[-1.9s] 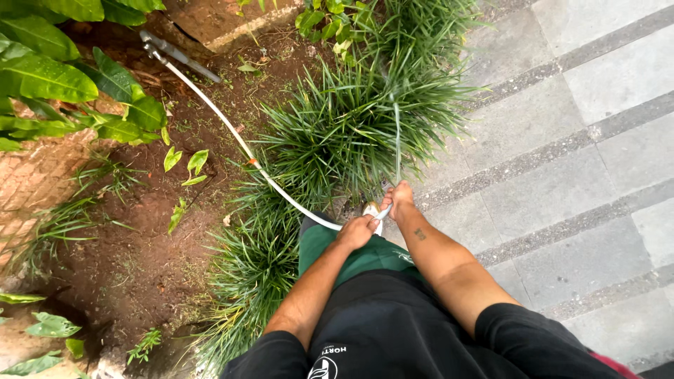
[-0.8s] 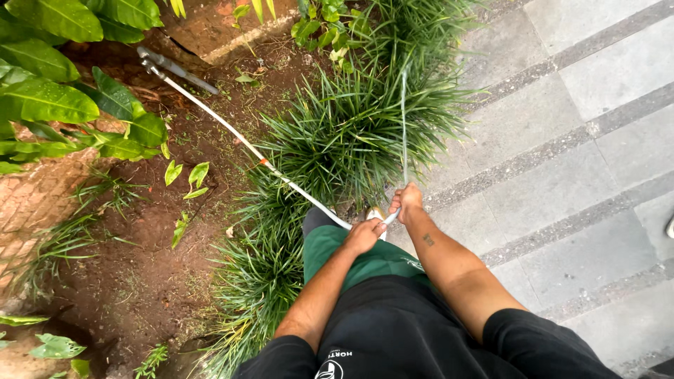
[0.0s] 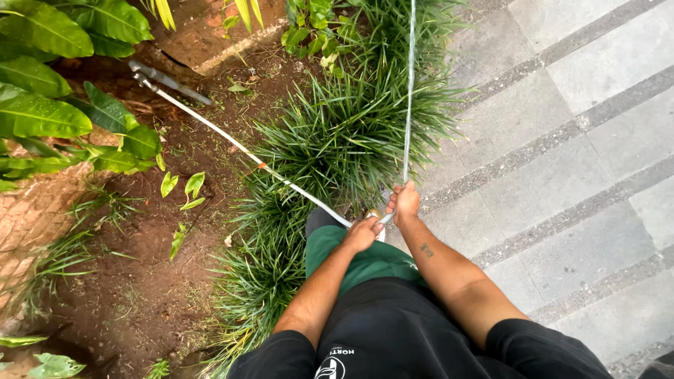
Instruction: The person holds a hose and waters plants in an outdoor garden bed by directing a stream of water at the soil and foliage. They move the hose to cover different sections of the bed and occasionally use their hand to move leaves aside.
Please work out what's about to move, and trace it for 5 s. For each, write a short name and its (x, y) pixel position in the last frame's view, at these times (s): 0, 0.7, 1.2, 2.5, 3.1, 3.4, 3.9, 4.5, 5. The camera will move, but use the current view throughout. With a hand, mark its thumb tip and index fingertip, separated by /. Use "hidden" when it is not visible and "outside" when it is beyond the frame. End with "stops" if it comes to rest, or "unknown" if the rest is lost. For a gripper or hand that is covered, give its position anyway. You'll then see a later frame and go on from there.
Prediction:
right hand: (409, 182)/(398, 191) (408, 182)/(396, 191) (408, 183)/(397, 192) (393, 178)/(385, 191) (390, 178)/(383, 192) (395, 181)/(386, 192) stops

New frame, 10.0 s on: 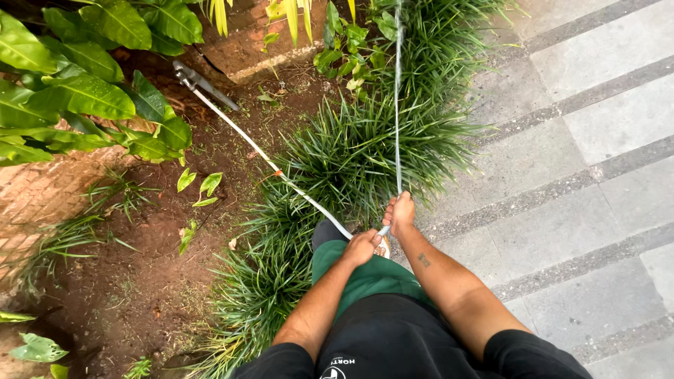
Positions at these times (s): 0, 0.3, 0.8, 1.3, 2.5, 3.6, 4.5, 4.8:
right hand: (403, 193)/(395, 203) (404, 194)/(395, 203) (405, 196)/(396, 205) (406, 197)/(396, 206) (414, 199)/(403, 207) stops

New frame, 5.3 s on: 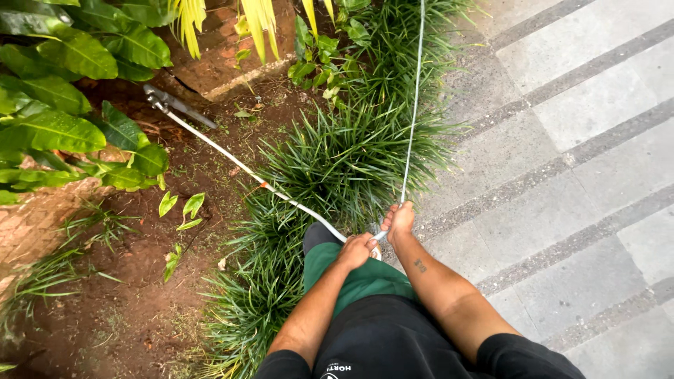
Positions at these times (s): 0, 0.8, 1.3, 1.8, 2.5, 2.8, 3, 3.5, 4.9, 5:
left hand: (376, 241)/(371, 244) (374, 238)/(370, 240) (375, 238)/(369, 241) (377, 235)/(372, 238) (382, 225)/(379, 226) stops
right hand: (406, 202)/(395, 209) (406, 201)/(396, 208) (405, 201)/(393, 207) (407, 198)/(396, 205) (414, 188)/(403, 193) stops

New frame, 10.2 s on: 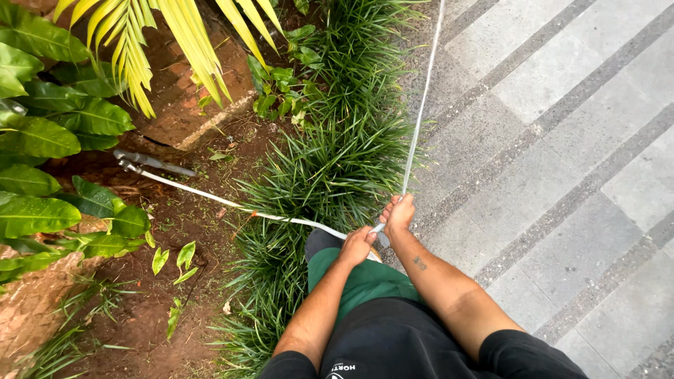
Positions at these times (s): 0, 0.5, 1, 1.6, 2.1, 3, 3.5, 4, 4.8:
right hand: (405, 194)/(396, 202) (407, 194)/(397, 202) (406, 193)/(396, 201) (399, 188)/(390, 196) stops

